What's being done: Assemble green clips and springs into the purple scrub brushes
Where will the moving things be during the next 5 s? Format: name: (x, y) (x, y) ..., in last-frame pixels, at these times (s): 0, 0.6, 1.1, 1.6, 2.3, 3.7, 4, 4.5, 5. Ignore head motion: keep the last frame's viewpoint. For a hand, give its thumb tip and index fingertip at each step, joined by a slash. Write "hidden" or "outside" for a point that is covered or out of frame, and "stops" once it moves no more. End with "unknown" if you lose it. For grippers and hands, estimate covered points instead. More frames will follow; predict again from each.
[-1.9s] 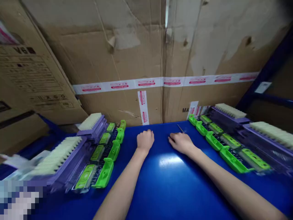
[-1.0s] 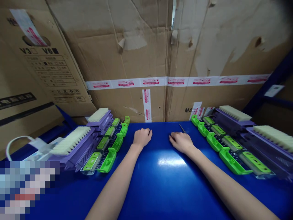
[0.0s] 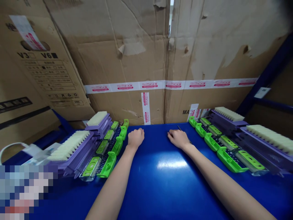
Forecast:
purple scrub brush with white bristles: (229, 117) (229, 117) (226, 114) (224, 109) (157, 133) (160, 132) (160, 131) (156, 128) (154, 129)
left hand: (142, 130)/(141, 133) (143, 130)/(141, 133) (143, 130)/(141, 133) (143, 131)/(141, 133) (144, 128)/(142, 129) (147, 130)/(146, 125) (154, 136)/(150, 123) (155, 136)/(152, 127) (155, 136)/(152, 125)
right hand: (169, 133)/(171, 137) (176, 121)/(178, 123) (216, 112)/(227, 108) (216, 112)/(227, 103) (158, 140)/(156, 125) (168, 131)/(169, 121) (161, 138)/(165, 124) (165, 135)/(165, 124) (165, 137)/(163, 125)

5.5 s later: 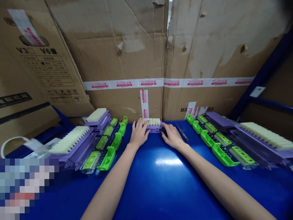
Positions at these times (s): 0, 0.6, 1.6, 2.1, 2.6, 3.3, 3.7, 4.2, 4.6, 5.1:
green plastic clip: (190, 119) (190, 119) (190, 119) (190, 119) (190, 119) (190, 119) (190, 119) (186, 119) (181, 120) (169, 121)
right hand: (163, 132)/(161, 124) (163, 133)/(159, 123) (167, 129)/(161, 125) (165, 133)/(161, 124) (165, 131)/(161, 123) (168, 128)/(165, 126) (180, 123)/(182, 122) (182, 122)/(184, 120) (182, 123)/(183, 118) (172, 126)/(172, 117)

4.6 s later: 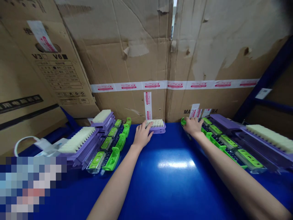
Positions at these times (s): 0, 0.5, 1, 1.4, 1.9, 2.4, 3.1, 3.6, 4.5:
green plastic clip: (185, 122) (173, 123) (171, 126) (169, 129) (169, 131) (170, 132) (169, 133) (169, 132) (171, 131)
left hand: (152, 131)/(152, 123) (152, 131)/(152, 123) (152, 132)/(153, 123) (152, 132)/(153, 123) (152, 132)/(153, 124) (154, 134)/(156, 127) (157, 140)/(151, 121) (157, 139)/(151, 126) (154, 138)/(151, 126)
right hand: (186, 124)/(186, 120) (175, 127)/(176, 119) (174, 132)/(171, 122) (168, 133)/(169, 124) (164, 137)/(167, 121) (164, 137)/(166, 121) (164, 140)/(164, 122) (165, 139)/(165, 121) (166, 141)/(164, 122)

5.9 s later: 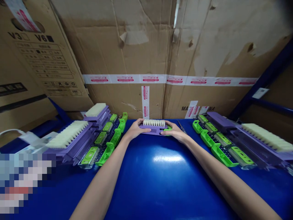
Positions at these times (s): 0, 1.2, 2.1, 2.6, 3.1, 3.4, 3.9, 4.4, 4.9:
left hand: (151, 130)/(147, 121) (153, 130)/(145, 118) (156, 134)/(156, 122) (155, 131)/(153, 122) (153, 130)/(151, 120) stops
right hand: (161, 133)/(159, 121) (162, 129)/(167, 117) (162, 132)/(165, 117) (164, 131)/(165, 120) stops

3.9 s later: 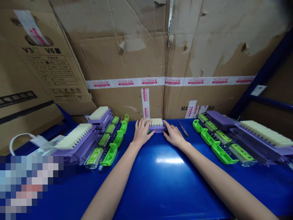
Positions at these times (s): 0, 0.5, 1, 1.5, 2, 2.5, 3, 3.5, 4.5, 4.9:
right hand: (164, 131)/(164, 121) (164, 131)/(164, 121) (164, 132)/(164, 121) (169, 125)/(167, 118) (197, 113)/(196, 111) (200, 116)/(201, 116) (199, 116)/(201, 116) unknown

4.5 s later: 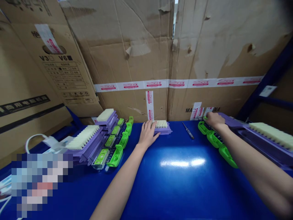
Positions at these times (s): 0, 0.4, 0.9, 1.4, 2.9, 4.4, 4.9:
clear plastic box with green top: (206, 117) (206, 118) (203, 113) (179, 127) stops
right hand: (206, 119)/(207, 118) (206, 120)/(207, 118) (204, 114)/(204, 112) (183, 129)/(180, 125) (171, 135)/(166, 129) (202, 116)/(202, 115) (205, 120)/(203, 120)

